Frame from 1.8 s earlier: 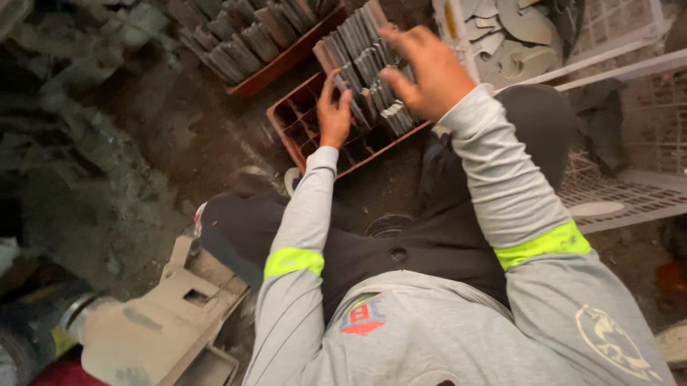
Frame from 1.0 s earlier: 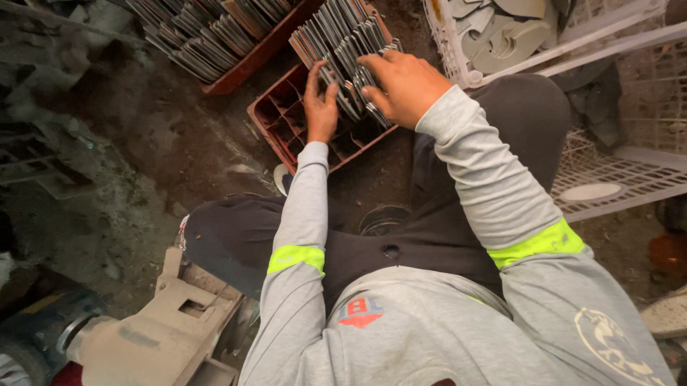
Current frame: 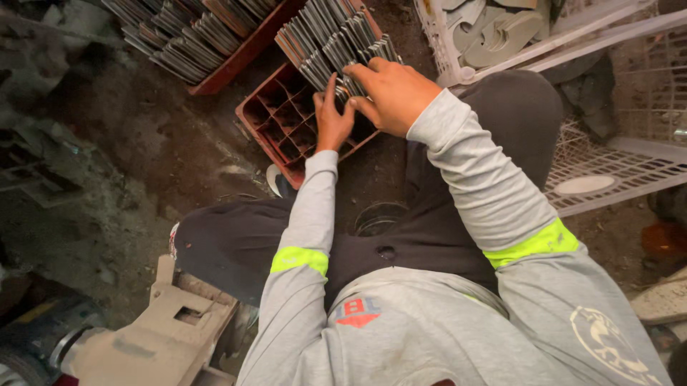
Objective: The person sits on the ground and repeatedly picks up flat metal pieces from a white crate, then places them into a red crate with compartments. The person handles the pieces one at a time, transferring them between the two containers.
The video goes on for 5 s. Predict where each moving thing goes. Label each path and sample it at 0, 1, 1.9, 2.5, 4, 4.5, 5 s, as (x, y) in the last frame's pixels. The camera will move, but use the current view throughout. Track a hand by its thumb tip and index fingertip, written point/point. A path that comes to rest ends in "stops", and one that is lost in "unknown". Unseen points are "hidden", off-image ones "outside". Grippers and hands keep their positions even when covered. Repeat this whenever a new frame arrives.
grey curved metal plate: hidden hidden hidden hidden (339, 84) (342, 104) (322, 112)
grey curved metal plate: hidden hidden hidden hidden (394, 53) (347, 102) (325, 113)
left hand: (351, 96)/(333, 68) (349, 95)/(339, 69) (192, 76)/(178, 57) (257, 106)/(247, 84) (279, 88)/(290, 73) (305, 96)/(322, 73) (291, 102)/(297, 62)
right hand: (355, 105)/(349, 68) (357, 107)/(350, 73) outside outside (421, 82)/(403, 96) (363, 133)/(351, 103) (350, 168)/(329, 127)

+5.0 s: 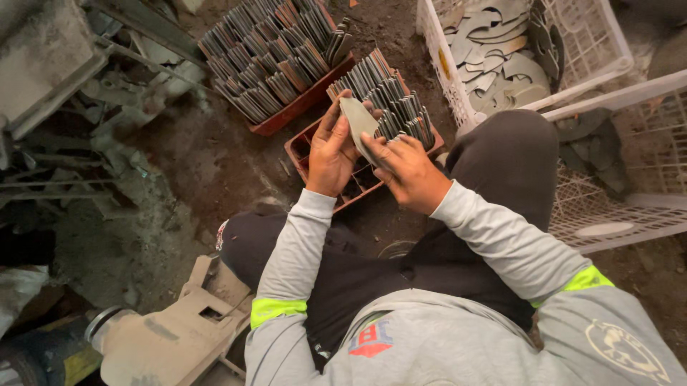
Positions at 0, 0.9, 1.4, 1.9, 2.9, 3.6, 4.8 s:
grey curved metal plate: (361, 128) (335, 144) (350, 152) (353, 152) (327, 123) (326, 129) (338, 123)
grey curved metal plate: (363, 129) (335, 144) (350, 152) (353, 152) (328, 121) (326, 128) (339, 123)
dark grey curved metal plate: hidden hidden (594, 128) (670, 127) (330, 119) (326, 125) (339, 121)
left hand: (339, 119)/(346, 93) (315, 117)/(317, 102) (338, 130)/(338, 115) (335, 125)/(339, 114) (312, 114)/(312, 94) (294, 107)/(301, 93) (314, 113)/(322, 92)
right hand: (378, 176)/(366, 137) (625, 110)/(616, 113) (575, 123)/(613, 142) (652, 137)/(685, 128) (345, 142)/(332, 114) (349, 159)/(325, 124) (352, 132)/(345, 119)

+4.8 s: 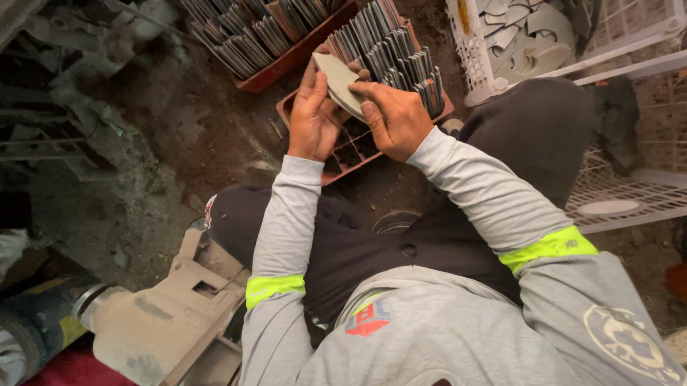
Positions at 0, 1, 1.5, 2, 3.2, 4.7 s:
grey curved metal plate: (343, 86) (366, 93) (362, 94) (357, 97) hidden hidden
grey curved metal plate: (345, 86) (369, 92) hidden hidden hidden hidden
dark grey curved metal plate: (345, 84) (370, 90) hidden hidden hidden hidden
left hand: (315, 73)/(324, 45) (360, 78)/(346, 53) (360, 77)/(347, 51) (355, 84)/(341, 61) (381, 101)/(359, 66) (312, 113)/(305, 91)
right hand: (362, 100)/(353, 82) (381, 76)/(383, 44) (379, 86)/(381, 48) (377, 89)/(379, 52) (429, 89)/(427, 50) (523, 46)/(537, 27)

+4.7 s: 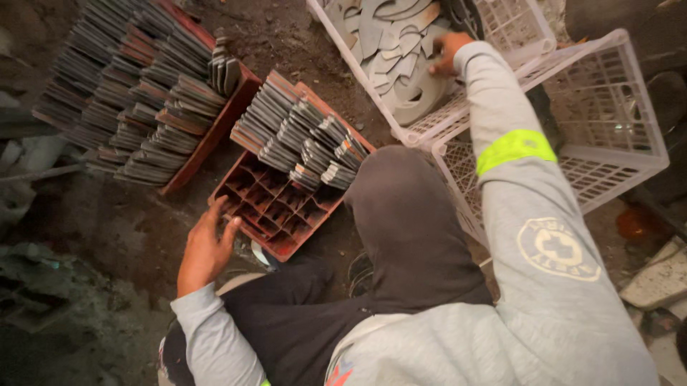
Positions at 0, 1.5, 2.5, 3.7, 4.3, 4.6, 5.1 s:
grey C-shaped metal plates: hidden (306, 189) (269, 153) (229, 221) (226, 228) (239, 225) (262, 232)
left hand: (238, 219)/(223, 197) (302, 222)/(292, 196) (304, 206)/(289, 184) (194, 228)/(197, 189) (192, 211)/(192, 185) (215, 206)/(209, 183) (249, 210)/(238, 187)
right hand: (423, 71)/(430, 48) (323, 178)/(307, 159) (291, 173)/(285, 170) (286, 253)/(242, 230) (557, 77)/(558, 74) (491, 129)/(497, 101) (482, 127)/(487, 110)

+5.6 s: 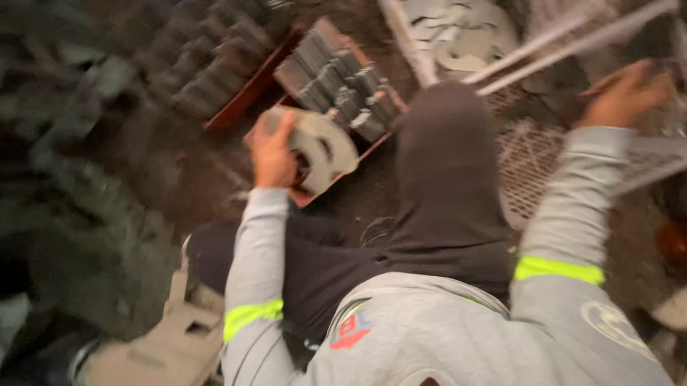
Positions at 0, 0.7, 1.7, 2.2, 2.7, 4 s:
grey C-shaped metal plates: (320, 139) (288, 136) (275, 124) (252, 123) (264, 123) (323, 129)
rusty orange curved metal plate: (623, 77) (293, 112) (267, 128) (244, 129) (254, 130) (322, 127)
left hand: (287, 115)/(286, 110) (257, 109)/(258, 104) (246, 105)/(253, 86) (220, 112)/(224, 84) (231, 111)/(225, 78) (324, 120)/(304, 103)
right hand: (638, 55)/(660, 42) (304, 117)/(303, 100) (291, 156)/(270, 117) (296, 166)/(259, 128) (308, 164)/(265, 127) (326, 116)/(313, 80)

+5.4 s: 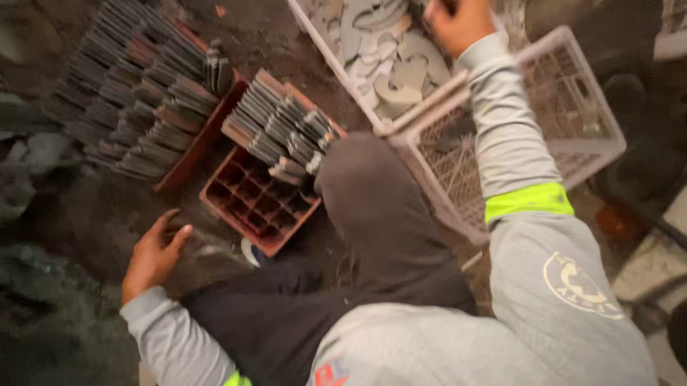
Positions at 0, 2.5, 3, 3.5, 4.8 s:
light grey curved metal plate: hidden (244, 154) (234, 166) (209, 202) (248, 206)
left hand: (190, 228)/(175, 209) (272, 187)/(257, 176) (233, 186)/(211, 158) (164, 201)/(174, 166) (228, 186)/(224, 172)
right hand: (423, 5)/(433, 5) (344, 56)/(356, 41) (273, 178)/(250, 158) (258, 236)/(216, 216) (465, 149)/(469, 126)

